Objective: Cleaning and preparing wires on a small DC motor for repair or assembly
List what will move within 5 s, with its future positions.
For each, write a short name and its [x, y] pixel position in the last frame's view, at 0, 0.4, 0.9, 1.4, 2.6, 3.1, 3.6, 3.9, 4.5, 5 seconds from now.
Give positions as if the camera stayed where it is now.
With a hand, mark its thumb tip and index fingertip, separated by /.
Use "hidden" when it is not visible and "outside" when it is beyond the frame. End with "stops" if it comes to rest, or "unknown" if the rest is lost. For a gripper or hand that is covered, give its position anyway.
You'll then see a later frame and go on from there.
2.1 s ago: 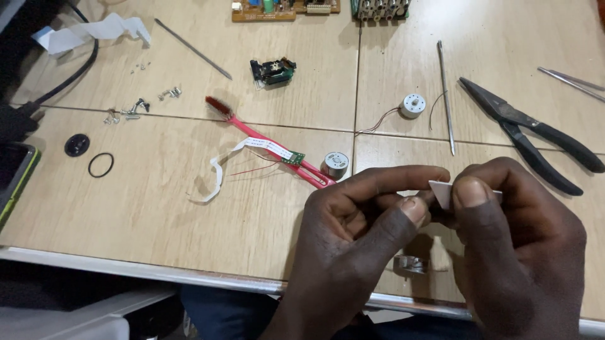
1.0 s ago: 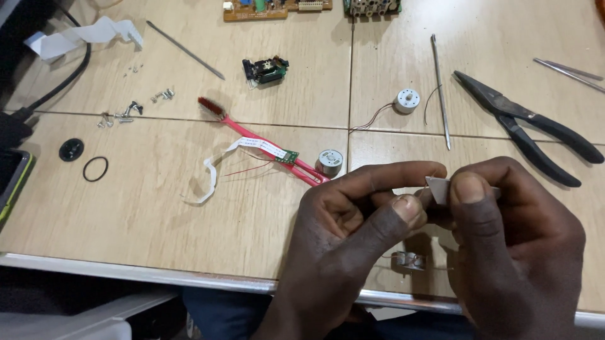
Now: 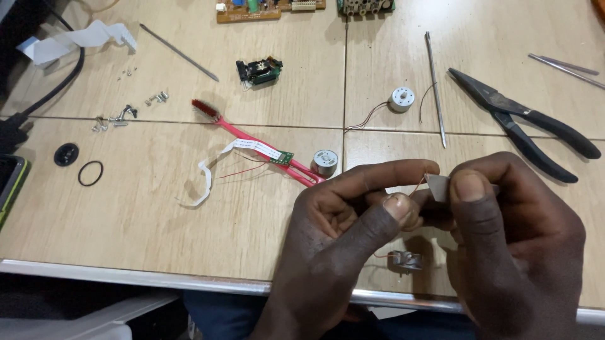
small silver DC motor with thin wires: [405, 261] [406, 260] [406, 260] [407, 260] [411, 264] [411, 264] [415, 265] [415, 264] [419, 266] [413, 262]
grey trapezoid utility blade: [443, 187] [445, 185] [447, 186] [449, 187] hidden [521, 194] hidden hidden hidden hidden
left hand: [409, 202]/[433, 168] [409, 200]/[435, 166] [410, 197]/[435, 167] [411, 201]/[439, 169] [422, 206]/[434, 196] [427, 206]/[439, 198] [428, 205]/[437, 198] [421, 203]/[429, 198] [428, 208]/[429, 206] [421, 201]/[430, 202]
right hand: [462, 177]/[449, 202] [465, 174]/[450, 199] [467, 174]/[454, 203] [471, 173]/[455, 198] [507, 180]/[497, 200] [490, 198]/[501, 218] [536, 201]/[526, 167] [473, 171]/[480, 168] [457, 198]/[457, 183] [505, 167]/[500, 162]

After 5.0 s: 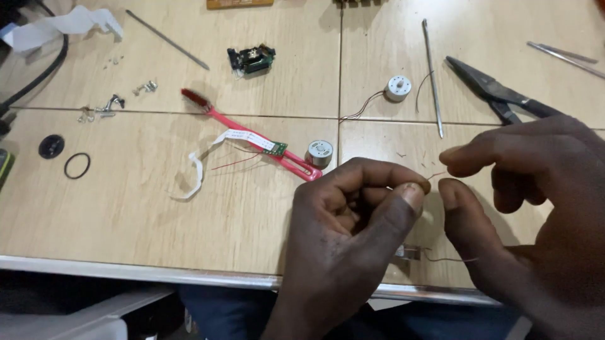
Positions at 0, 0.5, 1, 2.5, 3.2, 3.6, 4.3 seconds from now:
grey trapezoid utility blade: hidden hidden hidden [469, 197] [448, 177] [446, 176] [470, 160]
left hand: [417, 190]/[426, 191] [417, 198]/[427, 196] [416, 189]/[430, 189] [434, 186]/[436, 168] [418, 186]/[430, 159] [419, 188]/[433, 160] [425, 199]/[442, 169]
right hand: [501, 156]/[497, 151] [501, 178]/[498, 189] [472, 154]/[461, 145] [505, 197]/[494, 172] [471, 159]/[453, 172] [470, 160]/[458, 167] [508, 151]/[482, 159]

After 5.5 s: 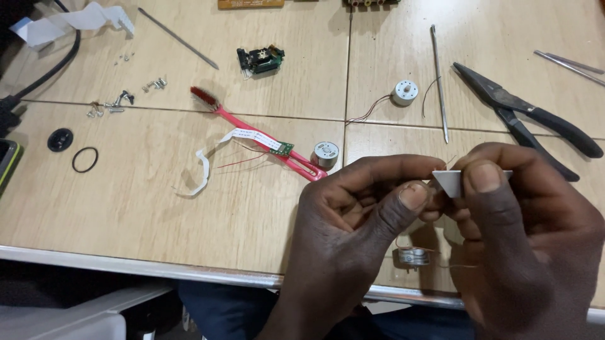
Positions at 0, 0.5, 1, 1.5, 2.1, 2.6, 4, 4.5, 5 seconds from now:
grey trapezoid utility blade: [455, 182] [451, 182] [455, 186] [450, 182] [455, 187] [451, 183] [455, 186] [465, 193] [458, 193]
left hand: [423, 189]/[438, 166] [424, 191]/[440, 167] [421, 190]/[439, 166] [421, 193]/[437, 165] [418, 191]/[434, 165] [422, 195]/[439, 167] [423, 193]/[445, 170] [424, 193]/[434, 176] [429, 197]/[449, 177]
right hand: [481, 167]/[467, 173] [474, 167]/[460, 173] [483, 170]/[470, 177] [477, 166]/[461, 173] [482, 170]/[465, 181] [479, 165]/[457, 178] [482, 166]/[464, 178] [498, 170]/[472, 182] [489, 172]/[471, 185]

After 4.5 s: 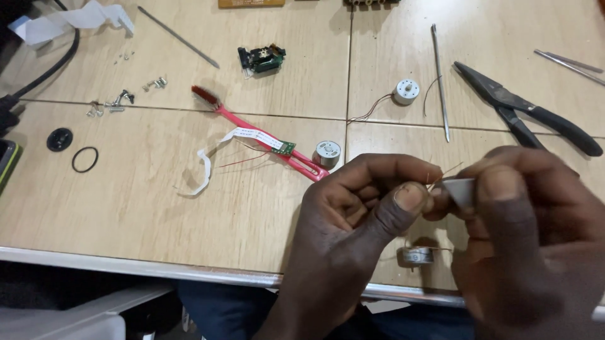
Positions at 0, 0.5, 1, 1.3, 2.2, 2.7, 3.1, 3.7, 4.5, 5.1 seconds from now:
grey trapezoid utility blade: [464, 191] [457, 191] [452, 192] [462, 194] [443, 188] [443, 185] [469, 175] [446, 189] [451, 179] [446, 189]
left hand: [423, 191]/[434, 174] [429, 195]/[449, 174] [434, 199]/[438, 184] [432, 197]/[433, 186] [423, 195]/[435, 172] [422, 193]/[433, 169] [417, 190]/[427, 163] [419, 190]/[432, 173] stops
right hand: [497, 168]/[471, 180] [488, 170]/[470, 183] [477, 170]/[469, 176] [491, 171]/[467, 185] [468, 166]/[457, 178] [474, 163]/[455, 180] [501, 161]/[476, 172] [474, 165]/[459, 180] [483, 159]/[466, 172] [473, 168]/[463, 175]

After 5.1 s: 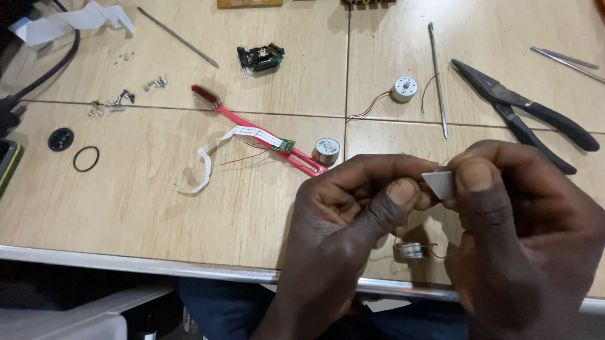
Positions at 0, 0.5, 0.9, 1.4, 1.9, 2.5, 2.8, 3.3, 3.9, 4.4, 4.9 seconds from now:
small silver DC motor with thin wires: [410, 250] [412, 250] [411, 249] [410, 249] [410, 250] [421, 258] [422, 263] [429, 242] hidden hidden [425, 239]
grey trapezoid utility blade: [444, 184] [439, 182] [441, 185] [440, 179] [512, 178] hidden hidden hidden hidden hidden hidden
left hand: [415, 188]/[431, 170] [418, 185]/[433, 165] [414, 182]/[432, 163] [416, 185]/[431, 163] [410, 181]/[426, 160] [415, 176]/[420, 153] [424, 176]/[424, 151] [397, 158]/[383, 56] [424, 212]/[428, 186] [445, 220]/[433, 215] [441, 199]/[420, 191]
right hand: [470, 162]/[460, 170] [466, 159]/[457, 165] [466, 160]/[456, 169] [466, 157]/[454, 166] [557, 151]/[516, 185] [524, 217]/[513, 200] [417, 261]/[423, 240] [444, 235]/[445, 244] [412, 235]/[415, 239] [409, 233]/[422, 248] [446, 243]/[428, 186]

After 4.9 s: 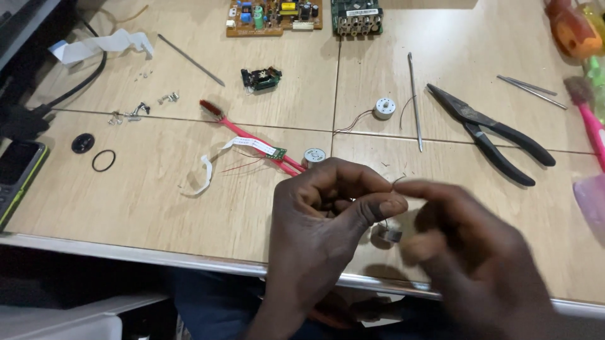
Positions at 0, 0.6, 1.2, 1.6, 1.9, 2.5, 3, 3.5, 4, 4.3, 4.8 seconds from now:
small silver DC motor with thin wires: [389, 231] [380, 226] [366, 224] stops
grey trapezoid utility blade: hidden [412, 201] [400, 191] [395, 187] [431, 176] [394, 187] [395, 185] [397, 183] [412, 193] [392, 189] [392, 185]
left hand: [401, 197]/[386, 191] [388, 185]/[397, 180] [378, 186]/[389, 178] [374, 188]/[385, 173] [371, 187]/[387, 172] [370, 185]/[385, 174] [371, 188]/[388, 170] [372, 189]/[389, 170] [369, 186]/[386, 171] [366, 183]/[384, 177] [369, 185]/[385, 170]
right hand: [410, 238]/[399, 190] [422, 204]/[418, 202] [412, 187]/[402, 190] [407, 183]/[399, 186] [446, 170]/[436, 183] [407, 182]/[397, 188] [408, 180]/[399, 183] [413, 175]/[406, 182] [427, 183]/[417, 195] [407, 181]/[394, 195] [408, 177]/[399, 185]

